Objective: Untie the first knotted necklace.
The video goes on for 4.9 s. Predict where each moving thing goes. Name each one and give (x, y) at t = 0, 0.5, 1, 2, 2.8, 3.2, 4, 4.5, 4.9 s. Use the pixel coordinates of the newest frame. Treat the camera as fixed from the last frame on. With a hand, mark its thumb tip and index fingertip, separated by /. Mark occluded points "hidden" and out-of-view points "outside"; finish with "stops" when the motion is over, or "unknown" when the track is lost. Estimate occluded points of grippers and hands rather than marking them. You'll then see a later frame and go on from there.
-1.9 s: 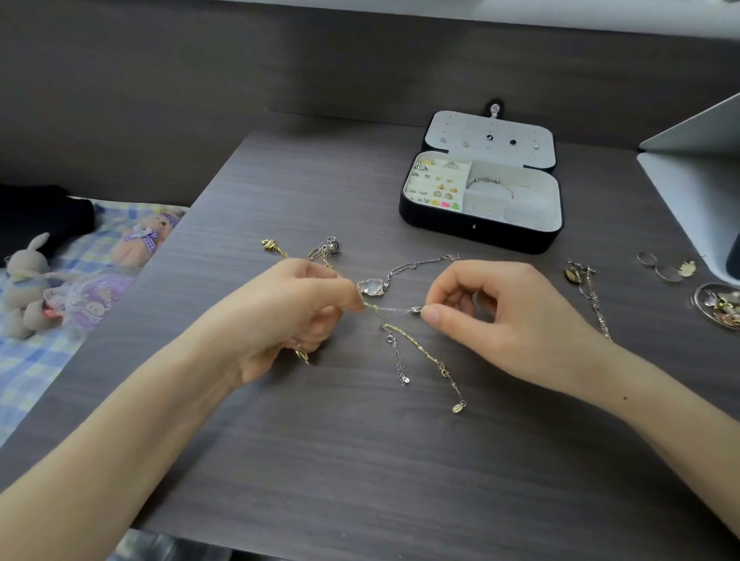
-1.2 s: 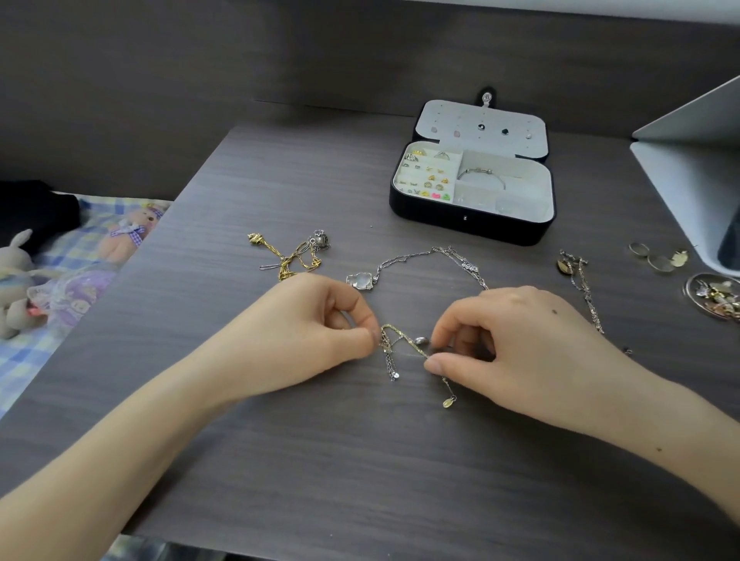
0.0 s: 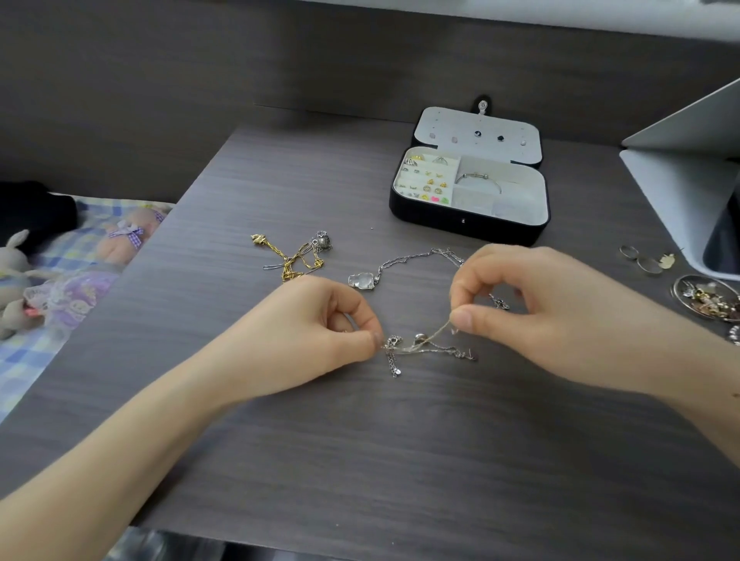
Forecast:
thin gold necklace with butterfly pendant: (399, 347) (406, 326) (400, 315) (375, 351) (372, 349) (368, 336) (380, 321) (380, 324) (383, 313)
thin silver necklace with bead pendant: (423, 348) (424, 347) (424, 347) (391, 356) (390, 357) (390, 353) (397, 341) (392, 344) (409, 340)
left hand: (384, 336)/(381, 351) (377, 335)/(373, 349) (383, 335)/(379, 339) (368, 348)/(364, 359) (375, 352)/(368, 346) (378, 342)/(371, 333) (383, 329)/(373, 333) (382, 324)/(373, 329) (381, 327)/(372, 324)
right hand: (443, 315)/(450, 324) (472, 259)/(473, 270) (438, 246)/(442, 261) (371, 325)/(381, 333) (369, 327)/(378, 338) (372, 321)/(385, 339) (380, 305)/(386, 322) (387, 322)/(373, 309) (407, 308)/(390, 295)

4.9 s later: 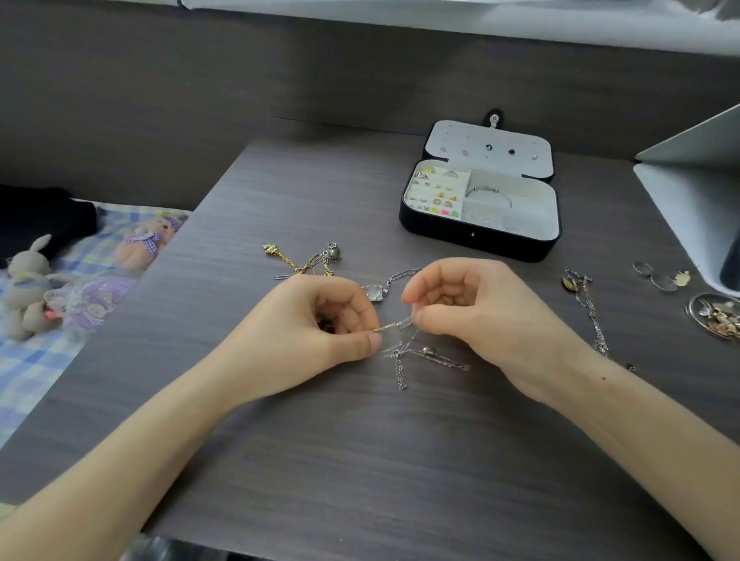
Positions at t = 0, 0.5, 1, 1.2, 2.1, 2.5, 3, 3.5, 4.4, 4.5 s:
thin gold necklace with butterfly pendant: (391, 326) (393, 337) (382, 333) (381, 333) (377, 333) (387, 331) (390, 332) (375, 317) (339, 315) (333, 317)
thin silver necklace with bead pendant: (416, 354) (399, 359) (406, 355) (399, 356) (399, 375) (408, 353) (417, 347) (417, 346) (405, 356) (402, 373)
left hand: (389, 341)/(380, 337) (382, 329)/(378, 337) (386, 330)/(379, 334) (388, 330)/(378, 333) (385, 325)/(378, 331) (385, 332)/(372, 335) (372, 347)/(370, 350) (356, 345)/(356, 338) (344, 303)/(350, 302) (355, 297)/(345, 291)
right hand: (415, 322)/(398, 309) (398, 360)/(388, 315) (393, 328)/(396, 328) (399, 331)/(402, 337) (378, 337)/(390, 347) (414, 322)/(418, 337) (422, 314)/(429, 326) (424, 316)/(431, 326) (362, 337)/(362, 333) (372, 329)/(374, 337)

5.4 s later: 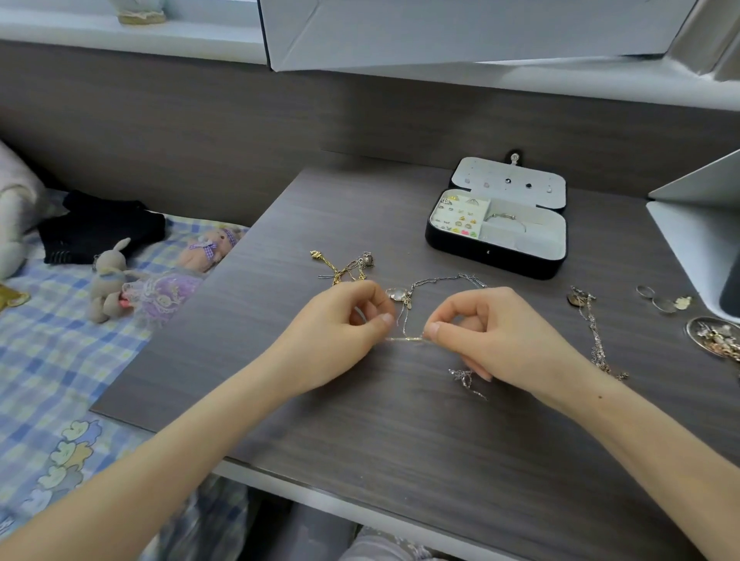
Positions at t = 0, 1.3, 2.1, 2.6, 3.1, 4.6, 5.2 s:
thin gold necklace with butterfly pendant: (402, 339) (357, 334) (290, 316) (259, 311) (431, 315) (281, 279) (305, 300)
left hand: (390, 315)/(394, 323) (311, 301)/(301, 318) (409, 327)/(408, 333) (419, 330)/(416, 339) (411, 322)/(435, 334) (247, 124)/(259, 129) (257, 238)/(267, 238)
right hand: (424, 323)/(428, 339) (430, 325)/(439, 340) (429, 313)/(433, 334) (430, 304)/(426, 325) (438, 303)/(435, 324) (318, 345)/(304, 349) (354, 319)/(347, 337)

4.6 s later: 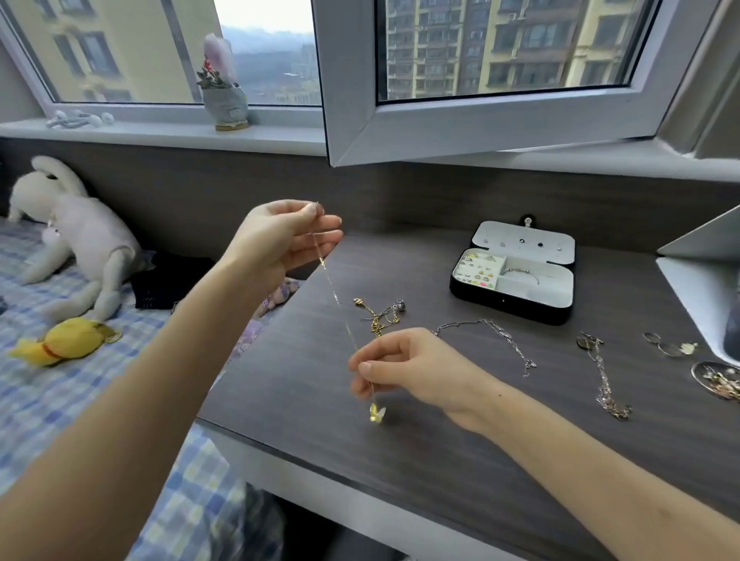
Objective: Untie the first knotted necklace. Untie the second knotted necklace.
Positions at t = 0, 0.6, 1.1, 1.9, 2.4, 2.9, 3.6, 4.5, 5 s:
thin gold necklace with butterfly pendant: (342, 312) (352, 335) (366, 336) stops
thin silver necklace with bead pendant: (479, 403) (479, 403) (479, 403) (485, 377) (497, 282) (411, 262) (328, 361) (329, 334) (329, 334)
left hand: (317, 209)/(325, 212) (310, 288)/(319, 288) (362, 281)/(361, 283) (479, 383)/(490, 359) (488, 302)/(493, 315) (372, 315)/(363, 328) (302, 313)/(299, 310) (438, 325)/(427, 320) (437, 330)/(425, 325)
right hand: (361, 368)/(352, 369) (389, 352)/(382, 366) (478, 356)/(486, 365) (486, 344)/(489, 357) (494, 217)/(493, 227) (470, 212)/(464, 222) (377, 375)/(374, 385) (506, 335)/(523, 326) (529, 324)/(530, 336)

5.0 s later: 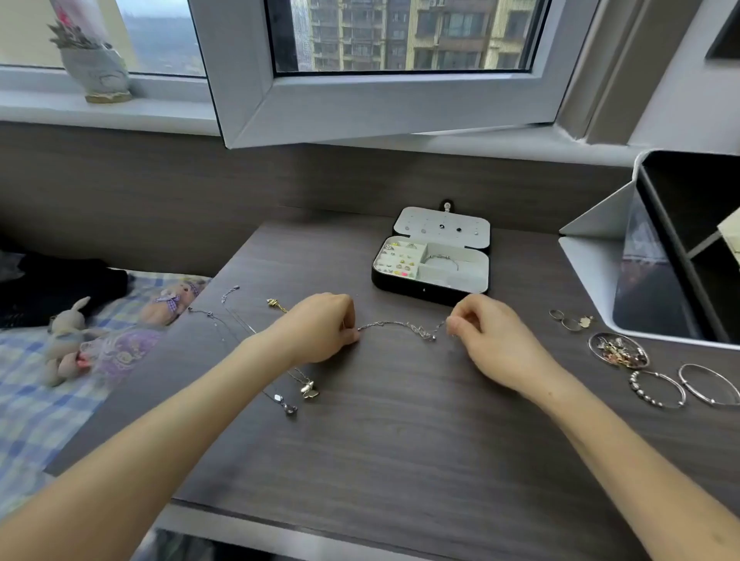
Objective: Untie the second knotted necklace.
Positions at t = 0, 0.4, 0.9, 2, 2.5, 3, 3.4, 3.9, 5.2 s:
tangled silver chain with clear pendant: (405, 325) (401, 352) (418, 399) (412, 366) (407, 354) (411, 364) (419, 371) (427, 375) (438, 384)
left hand: (360, 326)/(347, 322) (345, 308)/(341, 311) (335, 369)/(393, 382) (354, 381)/(403, 392) (342, 378)/(386, 374) (356, 386)/(405, 385) (360, 385)/(402, 388) (371, 408)/(417, 405) (380, 420)/(446, 427)
right hand: (449, 313)/(450, 326) (444, 370)/(451, 385) (444, 402)/(434, 401) (432, 323)/(434, 324) (408, 345)/(420, 345) (415, 385)/(433, 380) (437, 376)/(443, 370) (439, 412)/(452, 427) (468, 400)/(478, 415)

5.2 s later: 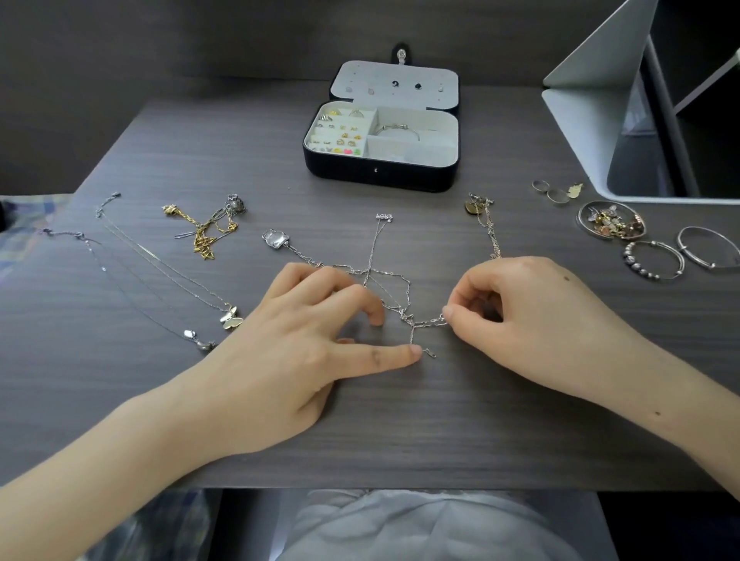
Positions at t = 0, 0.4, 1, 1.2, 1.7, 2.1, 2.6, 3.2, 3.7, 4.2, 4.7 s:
left hand: (329, 344)/(413, 339) (324, 329)/(401, 317) (333, 323)/(397, 324) (330, 329)/(402, 328) (333, 325)/(396, 305) (338, 309)/(381, 303) (325, 323)/(372, 302) (318, 318)/(368, 305) (356, 307)/(363, 310) (366, 292)/(351, 306) (386, 298)/(368, 306)
right hand: (439, 304)/(452, 321) (416, 348)/(429, 348) (415, 310)/(441, 321) (386, 321)/(415, 317) (409, 307)/(423, 309) (417, 301)/(429, 305) (393, 283)/(402, 288) (402, 297)/(395, 299) (406, 294)/(408, 295) (409, 282)/(415, 289) (418, 282)/(426, 287)

